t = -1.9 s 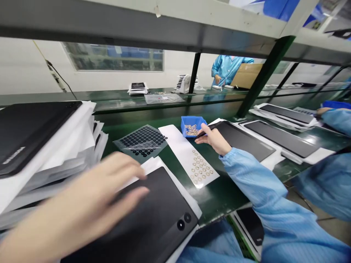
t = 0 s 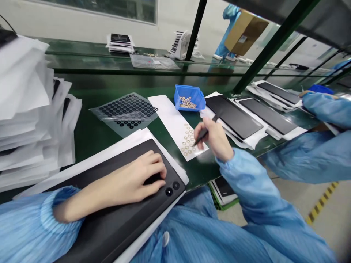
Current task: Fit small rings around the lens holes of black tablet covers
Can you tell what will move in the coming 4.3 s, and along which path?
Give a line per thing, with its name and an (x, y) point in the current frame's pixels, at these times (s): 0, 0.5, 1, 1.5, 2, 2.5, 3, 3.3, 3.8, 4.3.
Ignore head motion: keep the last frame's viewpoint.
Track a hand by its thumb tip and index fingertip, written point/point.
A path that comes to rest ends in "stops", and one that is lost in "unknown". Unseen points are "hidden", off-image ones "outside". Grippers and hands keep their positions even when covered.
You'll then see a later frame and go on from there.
black tweezers: (207, 129) (207, 181) (208, 181) (210, 181) (209, 180) (202, 169) (201, 170) (197, 170) (200, 90) (199, 89)
left hand: (162, 179)/(161, 183) (162, 183)/(169, 189) stops
right hand: (199, 115)/(195, 139) (181, 177)/(187, 184) (181, 177)/(186, 185) (181, 179)/(187, 187) (181, 181)/(188, 187) (182, 179)/(188, 175) (180, 178)/(186, 177) (189, 173)/(192, 175) (191, 96)/(194, 96) (189, 96)/(194, 98)

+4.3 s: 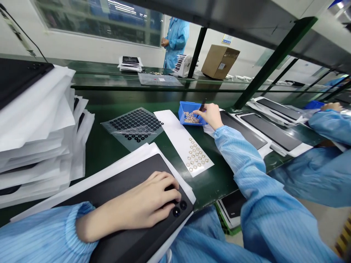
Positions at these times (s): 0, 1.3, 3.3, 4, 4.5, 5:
black tablet cover with white foam sheet: (121, 216) (138, 205) outside stops
black tweezers: (202, 107) (169, 152) (198, 128) (205, 130) (205, 148) (205, 185)
left hand: (171, 204)/(177, 208) (132, 156)/(132, 164) (159, 200)/(160, 188) (170, 179)/(171, 171) unknown
right hand: (193, 112)/(197, 114) (157, 171)/(170, 161) (190, 117)/(189, 132) (193, 129)/(197, 134) unknown

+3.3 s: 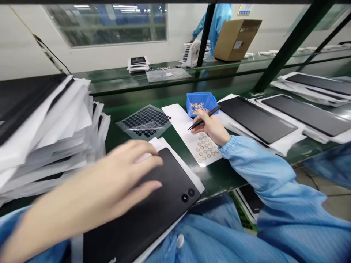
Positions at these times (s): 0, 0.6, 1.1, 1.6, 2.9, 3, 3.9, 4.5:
black tweezers: (204, 118) (214, 120) (212, 138) (208, 173) (217, 181) (216, 181) (212, 180) (216, 180)
left hand: (162, 185)/(164, 176) (178, 169)/(180, 163) unknown
right hand: (195, 107)/(195, 124) (201, 120)/(206, 125) unknown

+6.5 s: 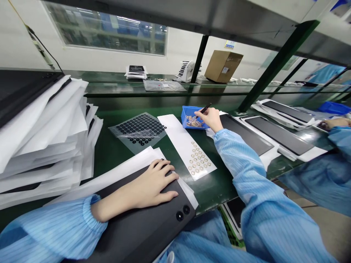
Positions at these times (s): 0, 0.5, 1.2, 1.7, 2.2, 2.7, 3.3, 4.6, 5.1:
black tablet cover with white foam sheet: (126, 219) (126, 219) (126, 219) (126, 219) (126, 219) (126, 219) (126, 219) (136, 221) (123, 220)
black tweezers: (203, 111) (207, 110) (216, 130) (207, 132) (184, 151) (234, 119) (242, 117) (181, 158) (190, 144)
left hand: (176, 193)/(176, 181) (176, 193)/(177, 181) (176, 193)/(177, 181) (159, 162)/(161, 156) (164, 158)/(165, 162) (200, 119)/(192, 122) (199, 115)/(197, 108) (144, 154)/(138, 161) (83, 145)/(70, 132)
right hand: (192, 115)/(195, 116) (195, 112)/(199, 115) (205, 125)/(204, 130) (200, 124)/(189, 134) (175, 147)/(167, 155) (222, 106)/(210, 115) (235, 102)/(226, 114) (163, 167)/(172, 159) (175, 141)/(180, 145)

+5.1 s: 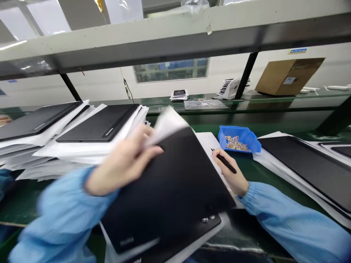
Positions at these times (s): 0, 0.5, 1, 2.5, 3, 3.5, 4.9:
black tablet cover with white foam sheet: (167, 194) (150, 154) (135, 120) stops
black tweezers: (225, 162) (218, 163) (252, 144) (239, 209) (240, 210) (241, 211) (238, 207)
right hand: (208, 155)/(214, 161) (202, 159)/(209, 164) (244, 133)/(238, 142) (217, 202)/(225, 209) (217, 202)/(225, 209) (217, 203)/(221, 210) (217, 201)/(221, 208)

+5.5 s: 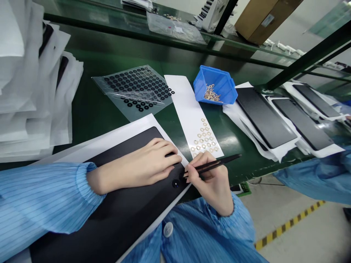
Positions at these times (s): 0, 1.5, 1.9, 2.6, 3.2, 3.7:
black tablet cover with white foam sheet: (115, 199) (115, 199) (115, 199) (115, 199) (124, 191) (123, 190)
black tweezers: (213, 164) (215, 73) (220, 71) (233, 57) (177, 133) (173, 136)
left hand: (172, 165)/(180, 165) (172, 163)/(180, 165) (171, 163)/(181, 164) (171, 165)/(180, 165) (144, 119)/(134, 129) (137, 122)/(133, 128)
right hand: (187, 164)/(192, 172) (202, 79)/(206, 79) (207, 77)/(210, 79) (223, 60)/(222, 68) (162, 138)/(177, 143) (159, 153)/(172, 146)

